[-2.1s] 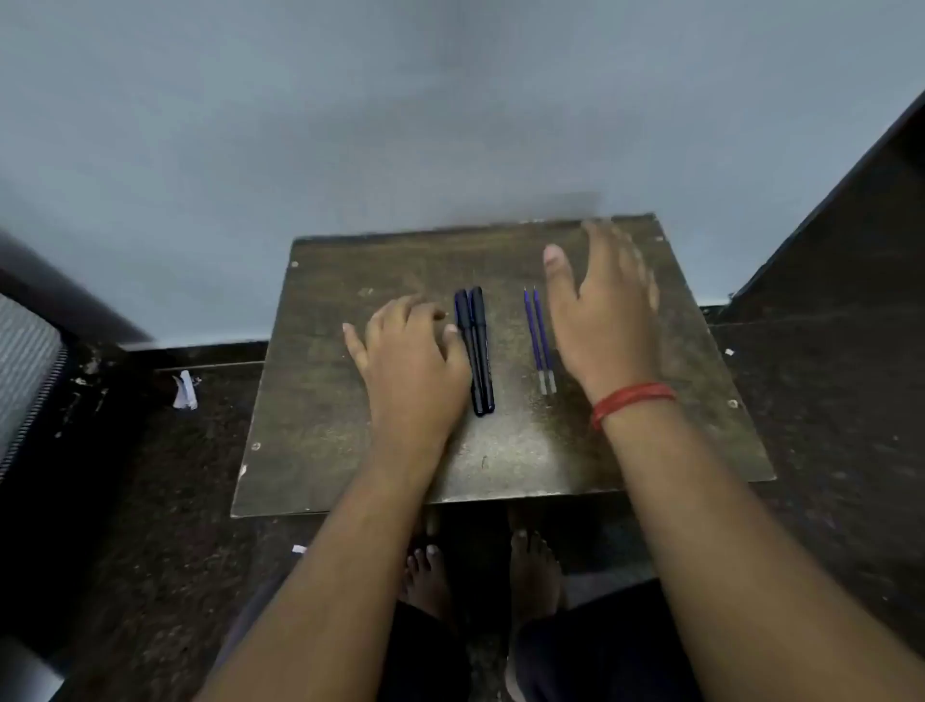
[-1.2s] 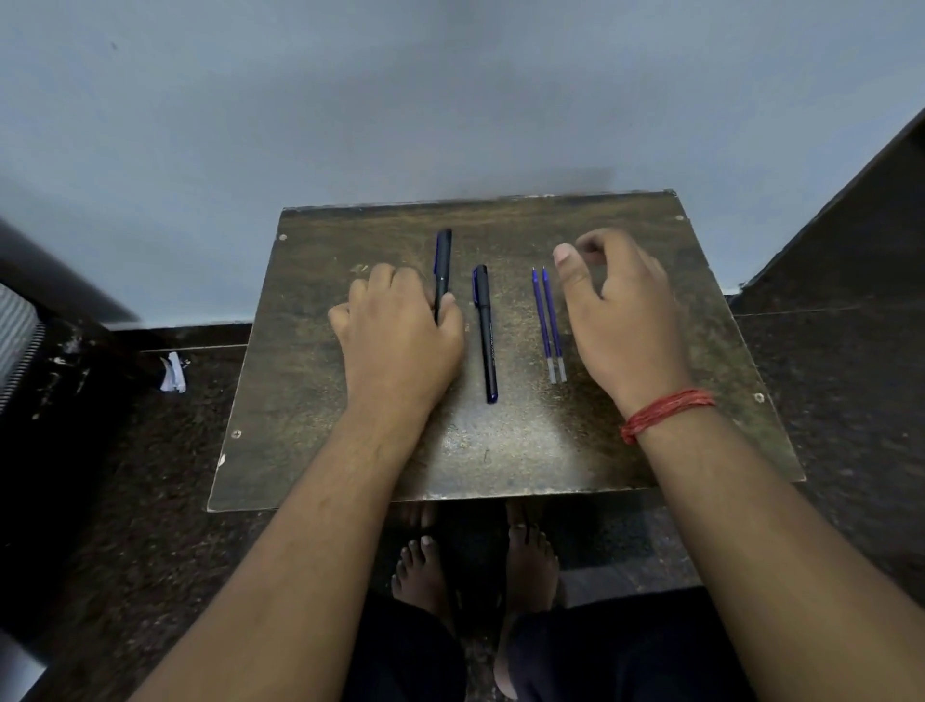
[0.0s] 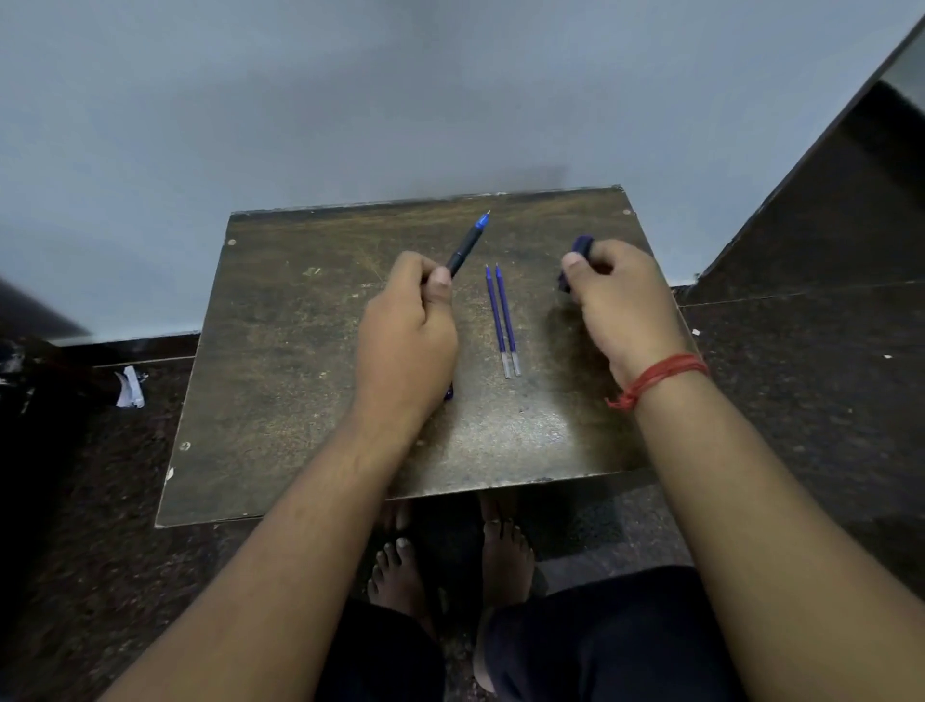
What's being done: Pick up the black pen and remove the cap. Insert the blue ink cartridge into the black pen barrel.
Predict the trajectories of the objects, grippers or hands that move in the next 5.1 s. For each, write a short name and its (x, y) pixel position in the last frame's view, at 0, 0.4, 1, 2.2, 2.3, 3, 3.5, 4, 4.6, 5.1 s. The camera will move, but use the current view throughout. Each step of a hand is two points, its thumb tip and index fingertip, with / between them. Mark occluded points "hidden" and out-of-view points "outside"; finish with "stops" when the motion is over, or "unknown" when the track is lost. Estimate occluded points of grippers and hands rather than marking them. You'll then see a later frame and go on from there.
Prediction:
black pen barrel: (438, 285) (424, 281) (475, 301) stops
black pen cap with blue clip: (575, 261) (529, 297) hidden (527, 302) stops
black pen grip with blue tip: (470, 242) (446, 236) (514, 261) (516, 258) (514, 258) (511, 252) (511, 250) (518, 255) stops
left hand: (438, 270)/(443, 293) (418, 268)/(428, 291) (479, 289)/(479, 310) (474, 288)/(479, 310) (474, 289)/(479, 310) (468, 285)/(476, 306) (466, 285)/(475, 304) (473, 288)/(477, 310) stops
right hand: (567, 257)/(560, 276) (531, 288)/(547, 295) (501, 243)/(506, 270) (521, 259)/(520, 234) (524, 258)/(524, 232) (522, 253)/(528, 245) (515, 267)/(515, 247) (519, 249)/(524, 250) (516, 250)/(523, 257) (519, 244)/(531, 258)

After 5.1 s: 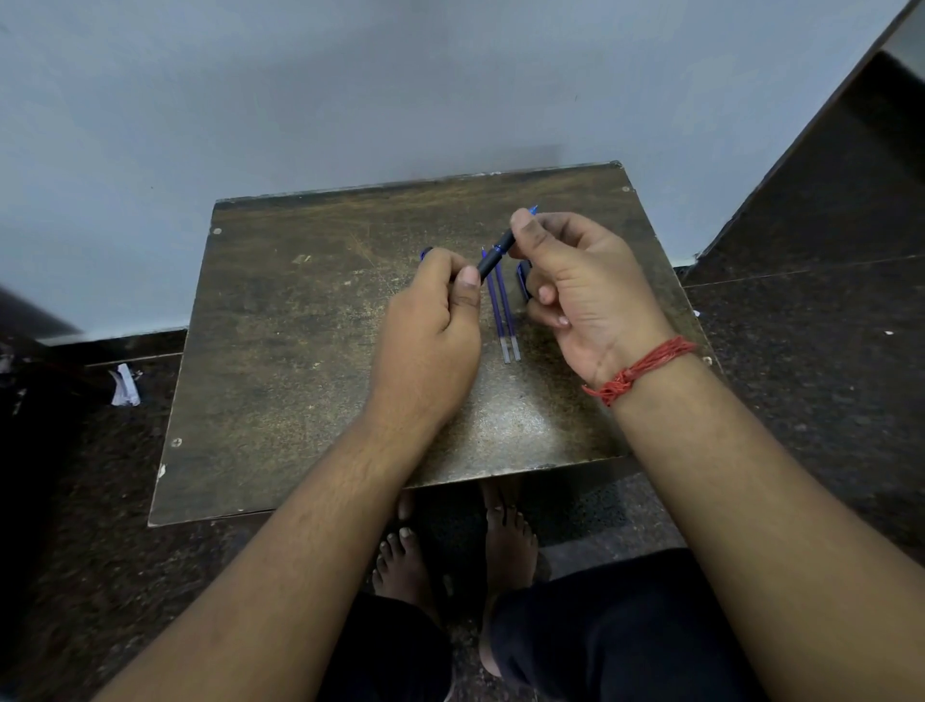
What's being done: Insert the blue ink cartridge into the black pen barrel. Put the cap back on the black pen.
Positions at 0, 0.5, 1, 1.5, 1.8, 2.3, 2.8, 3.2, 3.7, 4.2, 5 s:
black pen grip with blue tip: (517, 230) (519, 228) (525, 228) (530, 224) (559, 201) (584, 262) (546, 290) stops
blue ink cartridge: hidden hidden hidden hidden (517, 242) (507, 234) (504, 228) (503, 228) (519, 234) (566, 228) (575, 297)
right hand: (516, 222)/(528, 236) (522, 224)/(523, 226) (535, 231)/(526, 221) (541, 214)/(535, 209) (570, 203)/(568, 190) (585, 225)/(582, 227) (546, 262)/(551, 263) (545, 229)/(534, 235) (502, 238)/(510, 253) (590, 210)/(582, 218) (563, 256)/(566, 253)

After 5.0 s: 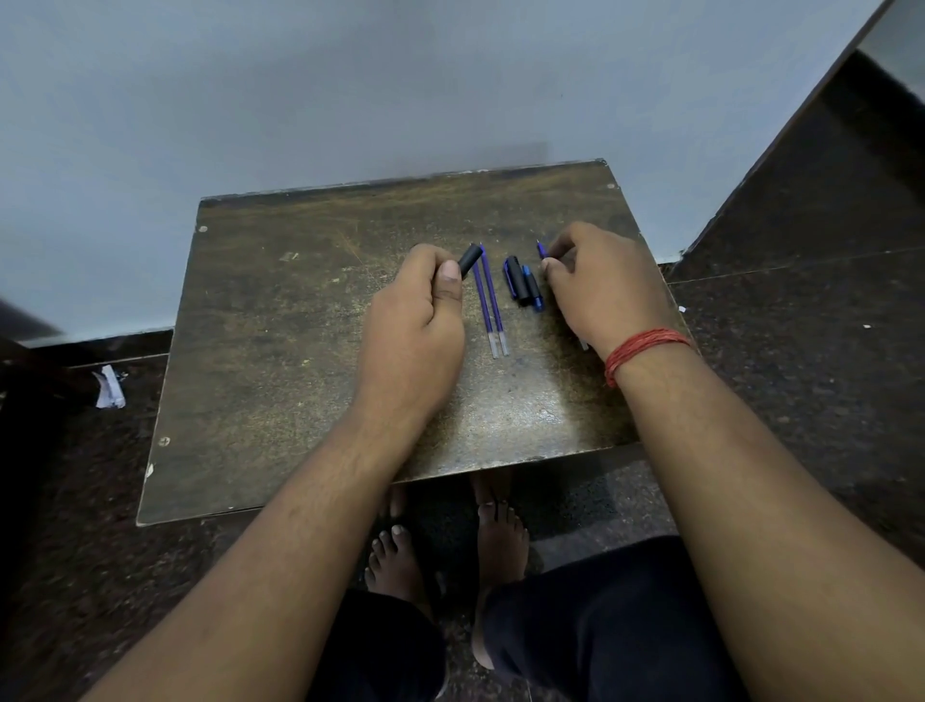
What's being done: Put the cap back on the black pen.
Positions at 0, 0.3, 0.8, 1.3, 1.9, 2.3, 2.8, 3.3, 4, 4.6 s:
black pen barrel: (461, 268) (454, 266) (418, 252) (419, 252) (418, 249) (424, 242) (415, 246) (424, 250) (442, 259) (453, 267)
blue ink cartridge: (494, 300) (494, 300) (494, 300) (497, 299) (492, 261) (481, 256) (469, 235) (500, 201) (547, 207) (523, 204)
left hand: (449, 264)/(459, 287) (442, 261)/(455, 284) (403, 247)/(420, 274) (402, 246)/(420, 275) (401, 246)/(421, 272) (406, 241)/(430, 256) (395, 240)/(426, 259) (407, 247)/(435, 269) (425, 254)/(445, 277) (436, 262)/(452, 284)
right hand: (549, 252)/(553, 249) (556, 239)/(555, 245) (500, 292)/(511, 296) (499, 309)/(523, 313) (490, 274)/(516, 297) (484, 269)/(498, 279) (457, 264)/(472, 248) (478, 254)/(481, 235) (498, 227)/(511, 220) (478, 242)/(485, 231)

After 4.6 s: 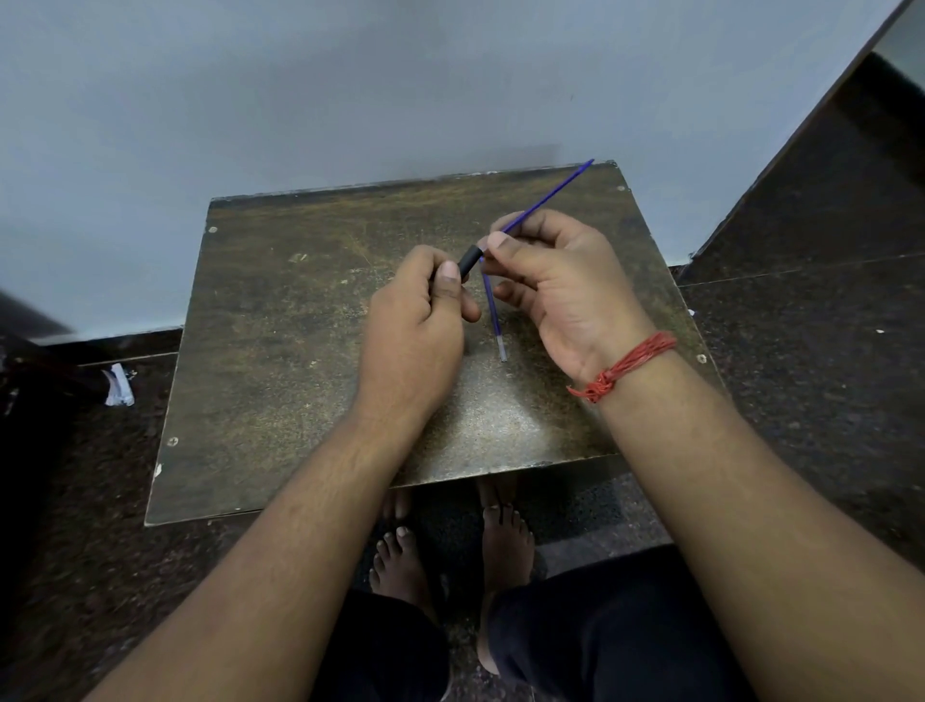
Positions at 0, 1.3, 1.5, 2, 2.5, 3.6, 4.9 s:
black pen grip with blue tip: hidden (542, 293) (542, 293) (537, 284) (558, 210) (555, 198) (502, 231)
blue ink cartridge: (535, 207) (489, 235) (486, 226) (485, 223) (496, 231) (514, 240) hidden
right hand: (488, 245)/(495, 233) (517, 204)/(506, 218) (571, 228)/(565, 220) (545, 281)/(545, 267) (552, 212)/(555, 206) (554, 206)/(548, 190) (514, 209)/(523, 229)

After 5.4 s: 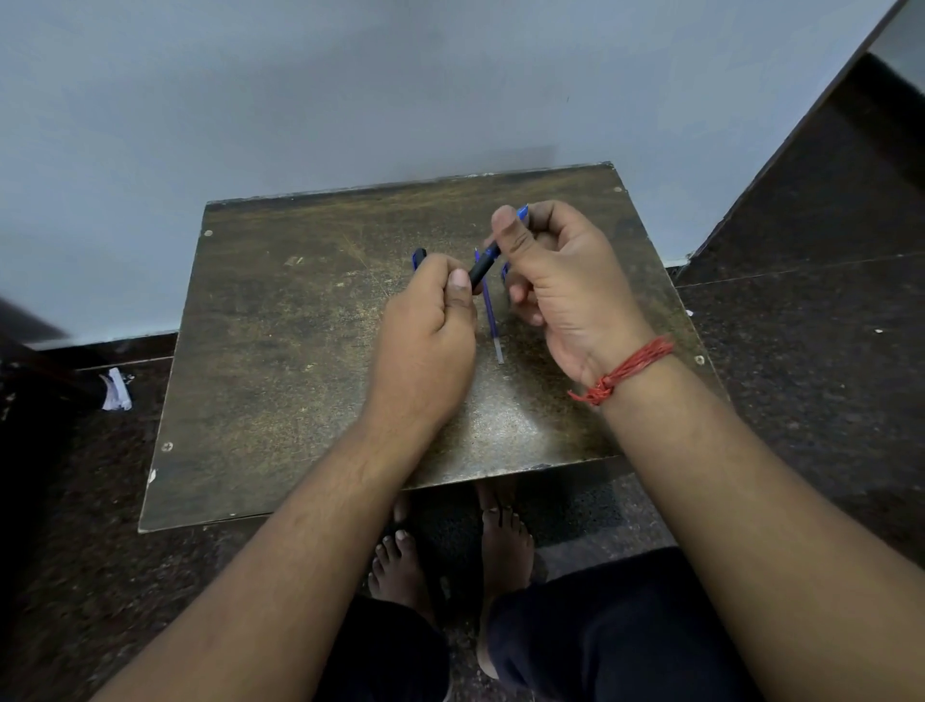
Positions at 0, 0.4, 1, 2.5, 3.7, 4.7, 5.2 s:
black pen barrel: (471, 281) (469, 282) (468, 279) (477, 280) (446, 270) (470, 283) (457, 278)
black pen cap with blue clip: (509, 282) (509, 282) (509, 282) (509, 282) (505, 282) (556, 202) (502, 230)
black pen grip with blue tip: (506, 236) (504, 235) (500, 234) (511, 239) (480, 228) (509, 246) hidden
left hand: (459, 271)/(470, 301) (457, 272)/(469, 303) (454, 268)/(469, 300) (467, 270)/(476, 299) (441, 262)/(453, 283) (464, 274)/(466, 298) (446, 276)/(451, 295)
right hand: (497, 212)/(513, 234) (502, 221)/(513, 224) (499, 231)/(500, 219) (508, 219)/(511, 227) (512, 282)/(522, 264) (539, 218)/(547, 183) (497, 227)/(490, 224)

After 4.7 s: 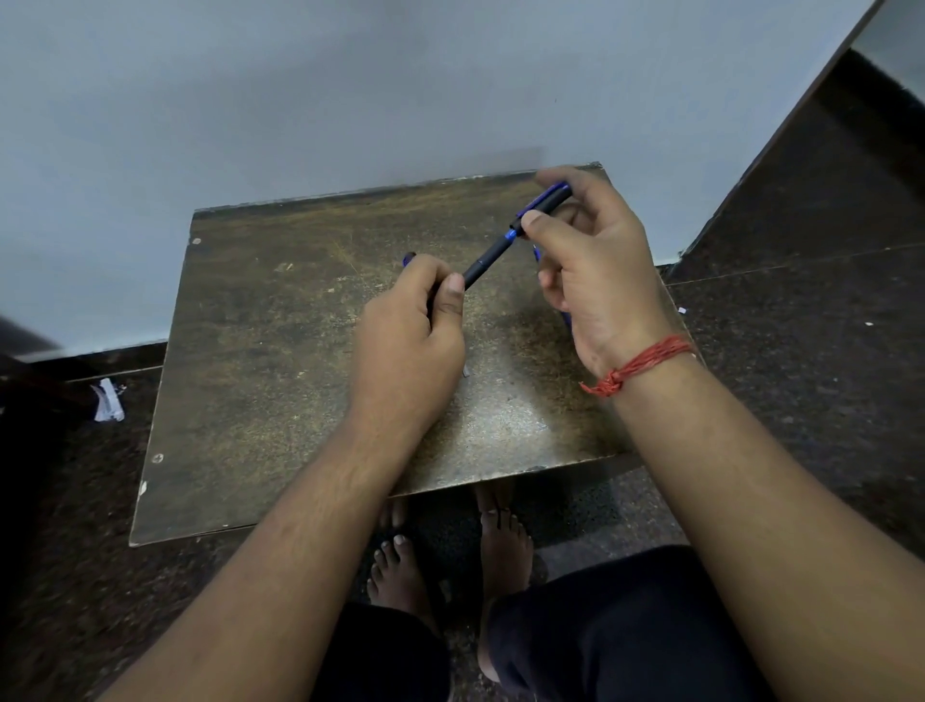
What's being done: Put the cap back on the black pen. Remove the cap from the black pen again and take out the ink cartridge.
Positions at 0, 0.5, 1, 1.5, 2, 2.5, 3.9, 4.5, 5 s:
black pen barrel: (461, 287) (448, 281) (456, 268) (538, 301) (534, 310) (540, 323) hidden hidden hidden
black pen cap with blue clip: (545, 204) (492, 232) (487, 217) (519, 254) (517, 261) (516, 251) hidden hidden hidden
black pen barrel: hidden hidden hidden (422, 325) (422, 324) (391, 292) (475, 273) (478, 267) (401, 261)
black pen cap with blue clip: (408, 261) (408, 261) (408, 261) (408, 261) (408, 277) (384, 242) (518, 220) (530, 209) (497, 254)
left hand: (455, 278)/(458, 301) (436, 280)/(442, 298) (453, 271)/(451, 285) (368, 261)/(378, 269) (429, 300)/(410, 312) (395, 287)/(383, 312) (462, 268)/(470, 296) (465, 261)/(473, 293) (385, 253)/(413, 276)
right hand: (529, 220)/(536, 185) (487, 230)/(480, 227) (468, 236)/(464, 242) (517, 261)/(536, 248) (513, 241)/(537, 246) (506, 242)/(520, 242) (502, 233)/(487, 238) (525, 215)/(509, 211) (491, 260)/(496, 262)

